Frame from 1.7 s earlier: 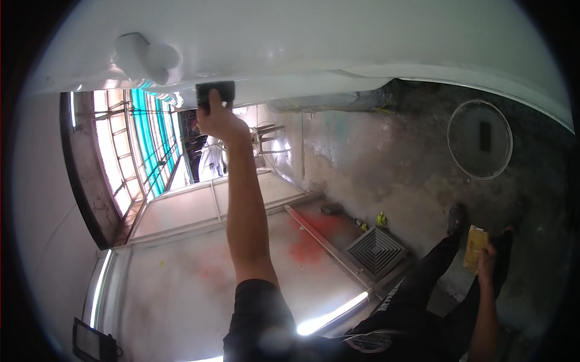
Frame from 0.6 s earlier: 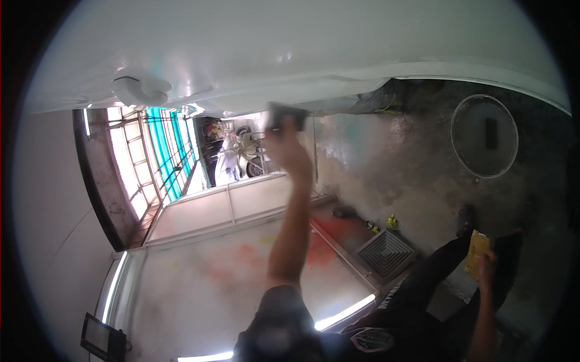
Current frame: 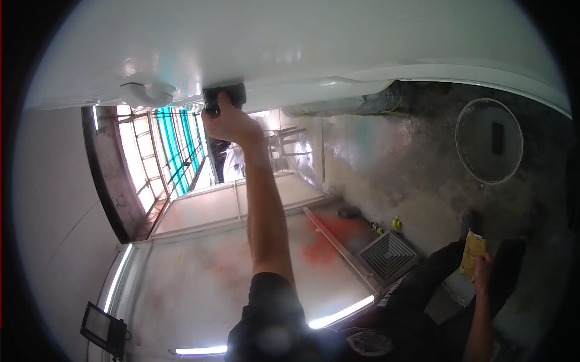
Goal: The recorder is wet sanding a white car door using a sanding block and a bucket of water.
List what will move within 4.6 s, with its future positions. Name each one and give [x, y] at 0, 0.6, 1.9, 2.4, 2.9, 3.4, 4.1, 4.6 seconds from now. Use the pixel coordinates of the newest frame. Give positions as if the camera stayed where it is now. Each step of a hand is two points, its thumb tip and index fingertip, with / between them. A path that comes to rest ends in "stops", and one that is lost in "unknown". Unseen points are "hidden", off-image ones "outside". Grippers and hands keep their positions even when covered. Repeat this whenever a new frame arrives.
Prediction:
green and black sanding block: [225, 97] [462, 101] [291, 132] [307, 102] [263, 117] [236, 121] [228, 106] [396, 101]
yellow-backed sandpaper sheet: [472, 255] [486, 258] [477, 210] [477, 166] [476, 164] [478, 163] [476, 165] [482, 160]
left hand: [225, 94]/[224, 97] [466, 115]/[459, 94] [293, 134]/[285, 128] [313, 106]/[300, 102] [269, 116]/[258, 121] [242, 120]/[233, 126] [232, 104]/[225, 110] [398, 106]/[394, 101]
right hand: [483, 259]/[481, 259] [491, 262]/[489, 261] [486, 212]/[487, 215] [484, 163]/[487, 161] [485, 166]/[487, 160] [483, 165]/[487, 160] [483, 167]/[486, 162] [489, 163]/[493, 161]

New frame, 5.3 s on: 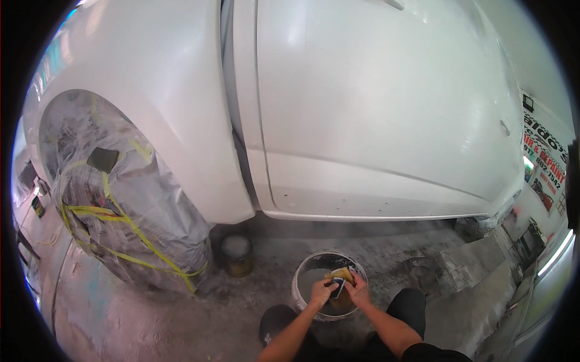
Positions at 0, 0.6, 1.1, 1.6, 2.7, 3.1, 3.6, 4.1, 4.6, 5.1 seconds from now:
green and black sanding block: [336, 287] [345, 283] [337, 286] [338, 284] [383, 257] [450, 203] [486, 166] [503, 113] [484, 154] [461, 192]
yellow-backed sandpaper sheet: [342, 275] [335, 281] [329, 278] [329, 277] [334, 293] [350, 297] [345, 297] [357, 296] [341, 301] [341, 298]
left hand: [340, 285]/[338, 284] [340, 286]/[337, 283] [330, 287]/[328, 276] [329, 289]/[329, 280] [334, 293]/[331, 281] [347, 299]/[346, 285] [341, 298]/[339, 290] [356, 296]/[358, 288] [341, 302]/[337, 295] [341, 301]/[338, 294]
right hand: [348, 285]/[349, 277] [341, 291]/[347, 280] [343, 287]/[344, 279] [338, 292]/[344, 277] [384, 259]/[387, 247] [450, 209]/[451, 202] [486, 169]/[488, 162] [506, 118]/[504, 113] [486, 156]/[486, 154] [459, 198]/[461, 195]

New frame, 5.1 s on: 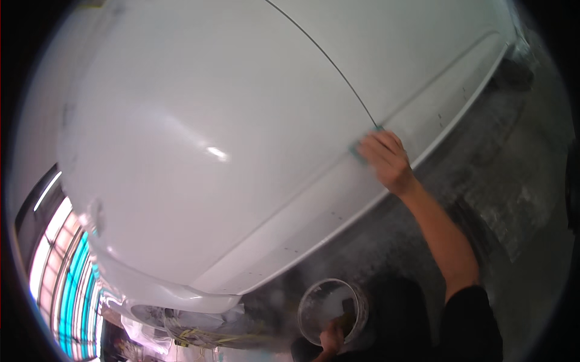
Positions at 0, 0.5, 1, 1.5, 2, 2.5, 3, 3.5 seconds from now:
green and black sanding block: [366, 145] [398, 160] [343, 34] outside [391, 132] [288, 44] [231, 42] [356, 156]
right hand: [373, 156]/[368, 151] [405, 166]/[400, 154] [363, 39]/[348, 28] outside [401, 137]/[395, 131] [316, 39]/[292, 36] [236, 29]/[224, 31] [359, 166]/[357, 160]

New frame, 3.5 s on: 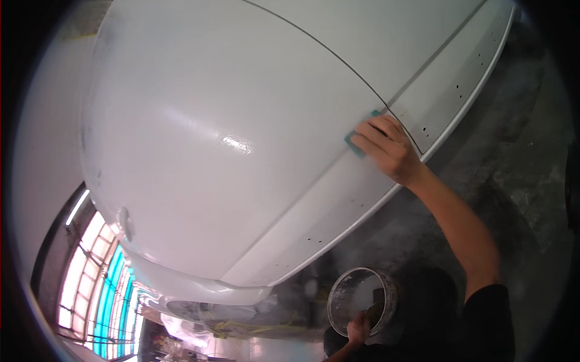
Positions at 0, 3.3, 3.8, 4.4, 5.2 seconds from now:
green and black sanding block: [362, 135] hidden hidden [447, 218] [372, 299]
yellow-backed sandpaper sheet: [372, 315] [371, 312] [375, 309] [380, 306] [364, 321]
left hand: [369, 318]/[367, 313] [375, 307]/[373, 308] [370, 309]/[368, 309] [379, 306]/[383, 300] [359, 310]/[359, 309]

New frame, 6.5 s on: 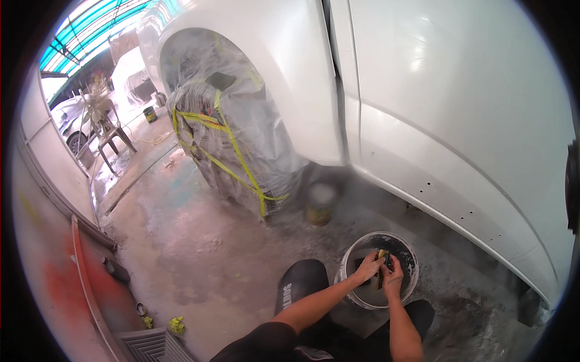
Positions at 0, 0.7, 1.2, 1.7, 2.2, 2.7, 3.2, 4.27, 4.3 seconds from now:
green and black sanding block: [388, 260] [381, 260] [384, 259] [380, 281] [461, 115] [470, 91] [452, 57] [381, 2] [403, 17]
yellow-backed sandpaper sheet: [382, 265] [380, 263] [381, 262] [378, 284] [451, 112] [462, 89] [443, 58] [397, 7] [415, 22]
left hand: [386, 259]/[383, 259] [383, 264]/[381, 257] [385, 261]/[382, 253] [378, 254]/[382, 243] [354, 252]/[356, 238] [357, 250]/[357, 242] stops
right hand: [384, 266]/[393, 256] [386, 266]/[383, 263] [384, 264]/[384, 262] [375, 281]/[378, 275] [462, 128]/[455, 108] [475, 100]/[463, 82] [459, 68]/[441, 51] [409, 27]/[391, 15] [414, 34]/[396, 23]

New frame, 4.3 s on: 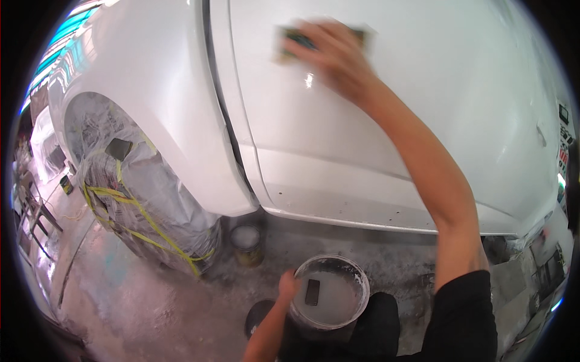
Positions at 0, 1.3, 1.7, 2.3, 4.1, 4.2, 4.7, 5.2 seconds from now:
green and black sanding block: [303, 39] [261, 30] [267, 76] [269, 63] [236, 50] [301, 107] [305, 85] outside
yellow-backed sandpaper sheet: [317, 42] [274, 36] [282, 79] [282, 64] [250, 50] [305, 108] [310, 88] outside
right hand: [316, 55]/[295, 47] [270, 54]/[247, 41] [265, 71]/[263, 65] [271, 73]/[266, 70] [254, 63]/[231, 54] [301, 103]/[281, 95] [310, 86]/[288, 74] outside

